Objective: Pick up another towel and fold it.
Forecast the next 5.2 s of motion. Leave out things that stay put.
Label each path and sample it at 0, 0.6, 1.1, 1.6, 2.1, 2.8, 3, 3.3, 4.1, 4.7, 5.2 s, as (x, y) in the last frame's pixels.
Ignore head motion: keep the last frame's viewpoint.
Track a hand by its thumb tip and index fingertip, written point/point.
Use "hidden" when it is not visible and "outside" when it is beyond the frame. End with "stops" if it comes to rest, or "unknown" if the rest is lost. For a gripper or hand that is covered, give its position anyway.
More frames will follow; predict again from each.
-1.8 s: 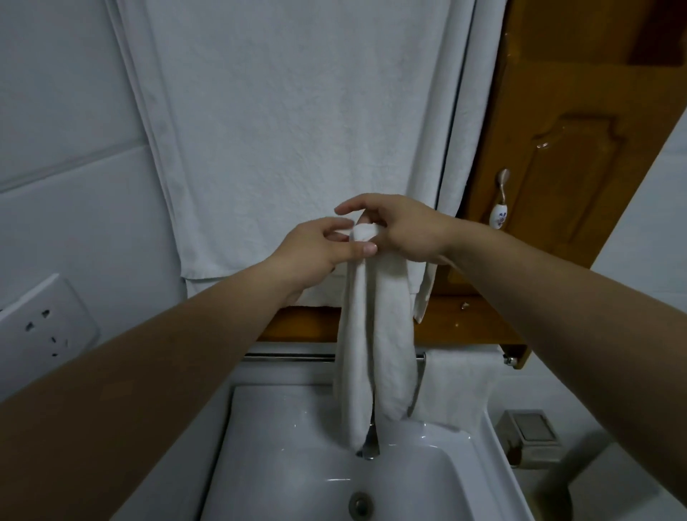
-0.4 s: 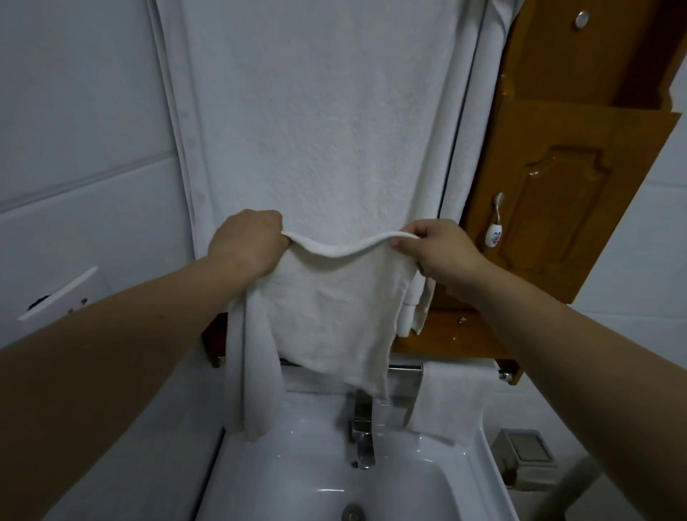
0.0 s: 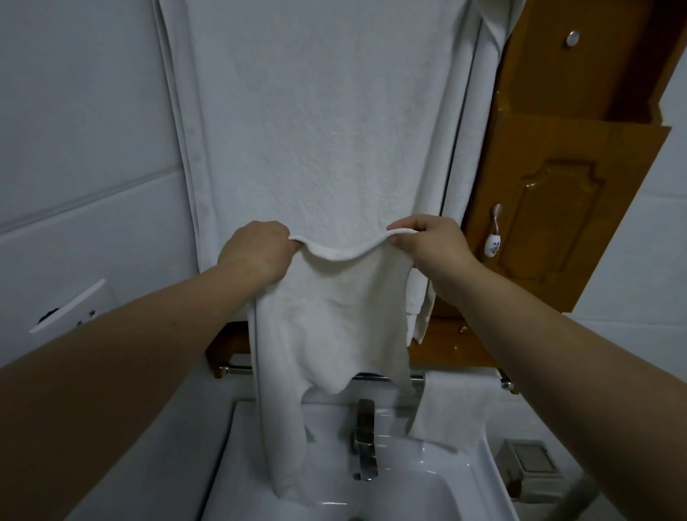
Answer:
white hand towel: (327, 328) (332, 332) (344, 350) (342, 342) (357, 305) (340, 348) (340, 359) (320, 366) (334, 336) (325, 344) (288, 399)
left hand: (297, 235)/(278, 256) (308, 237)/(288, 257) (335, 239)/(322, 253) (349, 248)/(333, 245) (347, 274)/(326, 281) (311, 298)/(306, 296) (304, 272)/(305, 284) (327, 265)/(324, 275) (332, 279)/(315, 295) (293, 275)/(280, 300) (329, 228)/(330, 257)
right hand: (396, 236)/(388, 232) (410, 237)/(399, 226) (353, 261)/(354, 245) (361, 242)/(351, 242) (422, 201)/(414, 200) (445, 228)/(437, 228) (390, 269)/(386, 249) (337, 282)/(325, 275) (380, 246)/(375, 248) (399, 270)/(396, 268) (342, 279)/(334, 266)

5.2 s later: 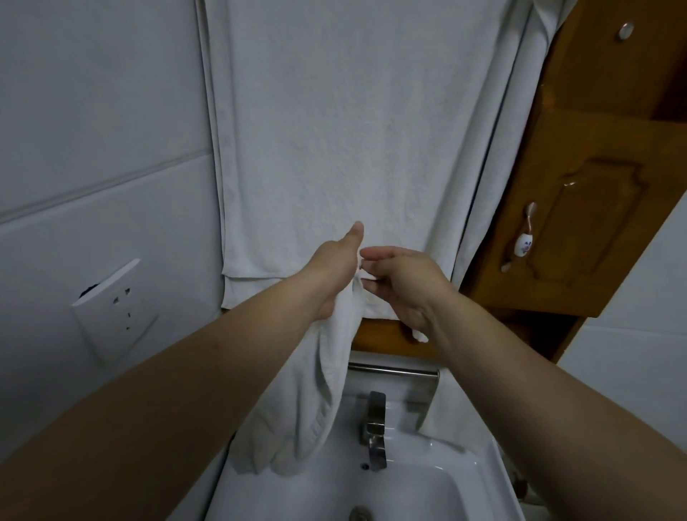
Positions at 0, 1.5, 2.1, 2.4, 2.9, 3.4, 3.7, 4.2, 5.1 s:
white hand towel: (311, 387) (401, 347) (363, 392) (374, 396) (368, 364) (374, 383) (384, 379) (344, 394) (364, 402)
left hand: (359, 219)/(356, 249) (384, 279)/(387, 281) (392, 271)/(399, 275) (380, 276)/(389, 282) (375, 262)/(386, 266) (362, 239)/(373, 261) (379, 285)/(389, 278) (360, 269)/(375, 275) (371, 281)/(392, 285)
right hand: (369, 271)/(361, 257) (419, 270)/(414, 268) (388, 277)/(382, 265) (380, 284)/(373, 273) (372, 274)/(380, 242) (374, 266)/(372, 274) (378, 263)/(379, 272) (374, 278)/(374, 274) (391, 284)/(392, 279)

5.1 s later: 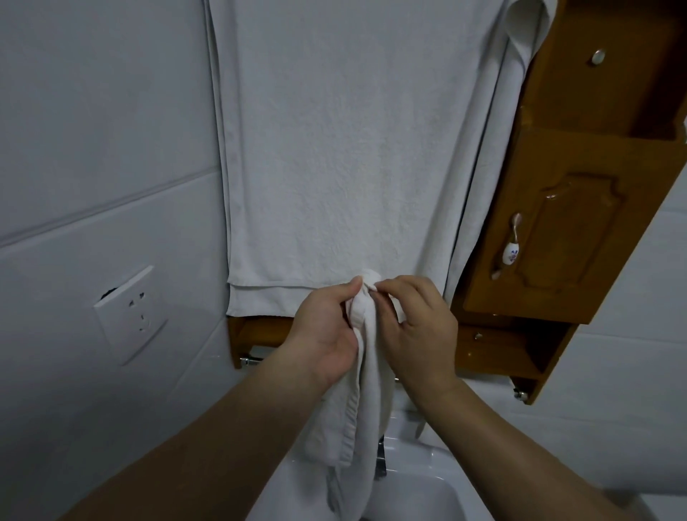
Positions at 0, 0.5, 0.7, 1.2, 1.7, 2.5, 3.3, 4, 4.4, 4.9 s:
white hand towel: (356, 397) (357, 397) (359, 399) (345, 416) (381, 361) (418, 338) (420, 339) (362, 425) (372, 402) (362, 383)
left hand: (363, 286)/(383, 290) (367, 290)/(378, 291) (368, 290)/(382, 296) (376, 287)/(388, 302) (365, 284)/(367, 305) (397, 308)/(403, 304) (355, 313)/(359, 330) (371, 322)/(348, 334) (384, 337)/(376, 329) (364, 318)/(369, 328)
right hand: (381, 288)/(383, 284) (375, 283)/(374, 284) (378, 291)/(376, 290) (379, 295)/(361, 295) (404, 245)/(397, 246) (423, 206)/(412, 210) (467, 202)/(457, 210) (356, 354)/(345, 343) (377, 330)/(369, 329) (400, 300)/(382, 294)

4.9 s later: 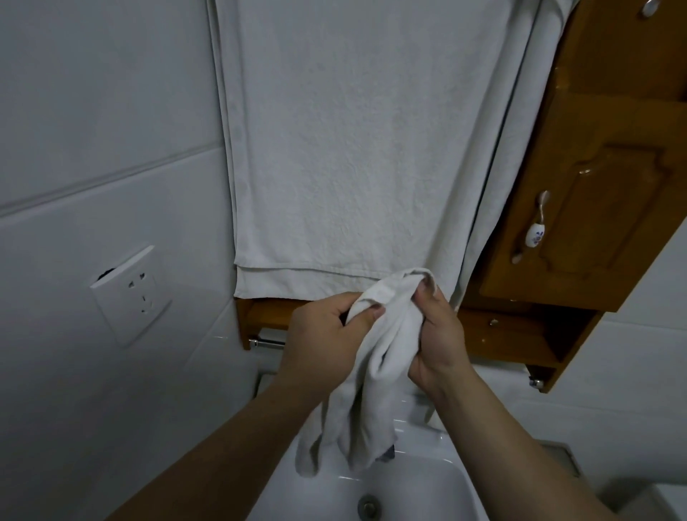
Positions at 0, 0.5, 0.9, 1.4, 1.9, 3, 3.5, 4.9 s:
white hand towel: (370, 371) (361, 380) (365, 405) (389, 405) (377, 419) (375, 439) (369, 435) (385, 426)
left hand: (374, 303)/(379, 314) (351, 307)/(358, 290) (353, 305)/(354, 292) (401, 308)/(402, 293) (394, 329)/(406, 330) (360, 327)/(368, 321) (363, 329)/(380, 331) (368, 325)/(382, 328)
right hand: (413, 284)/(394, 278) (375, 294)/(369, 286) (372, 310)/(377, 271) (410, 304)/(404, 297) (406, 321)/(401, 316) (373, 350)/(365, 339) (379, 337)/(374, 323) (369, 337)/(391, 338)

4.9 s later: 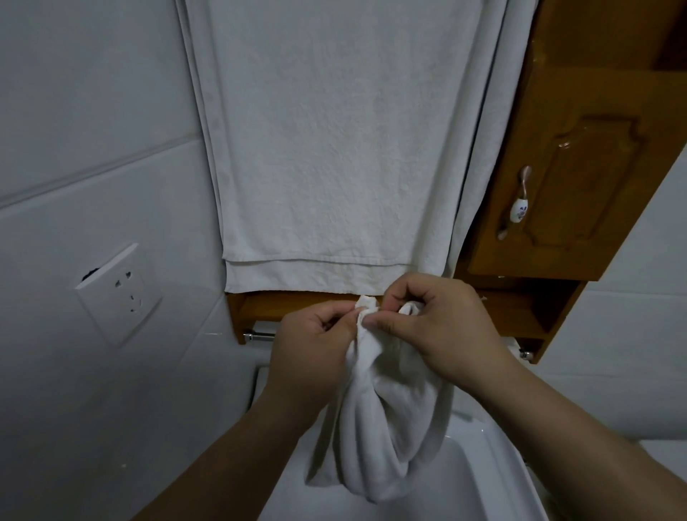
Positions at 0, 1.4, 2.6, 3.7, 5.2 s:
white hand towel: (384, 403) (365, 396) (349, 316) (339, 316) (393, 352)
left hand: (362, 307)/(375, 309) (335, 302)/(349, 293) (242, 233)/(252, 246) (247, 216)/(250, 219) (391, 236)/(405, 231)
right hand: (363, 319)/(384, 318) (355, 296)/(345, 288) (444, 256)/(437, 245) (436, 315)/(432, 283) (393, 273)/(393, 246)

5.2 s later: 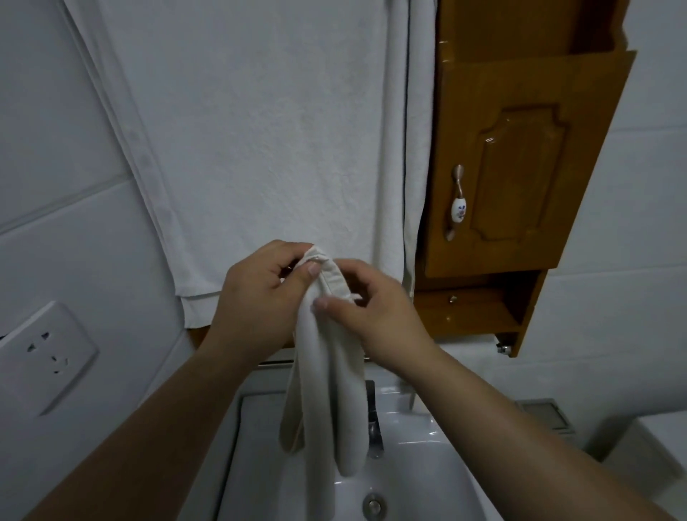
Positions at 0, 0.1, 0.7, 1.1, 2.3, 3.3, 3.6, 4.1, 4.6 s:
white hand towel: (325, 381) (337, 381) (332, 403) (309, 392) (289, 347) (275, 353) (268, 338) (273, 330) (278, 334)
left hand: (312, 260)/(325, 253) (315, 260)/(328, 255) (307, 288)/(308, 295) (283, 265)/(286, 274) (193, 218)/(193, 219) (173, 209)/(171, 213) (176, 203)/(176, 209) (181, 196)/(181, 200) (196, 196)/(195, 200)
right hand: (319, 297)/(320, 268) (323, 271)/(318, 254) (309, 303)/(308, 301) (320, 344)/(319, 352) (384, 334)/(375, 314) (376, 335)/(362, 320) (361, 354)/(355, 341) (360, 349)/(359, 340) (357, 357)/(355, 353)

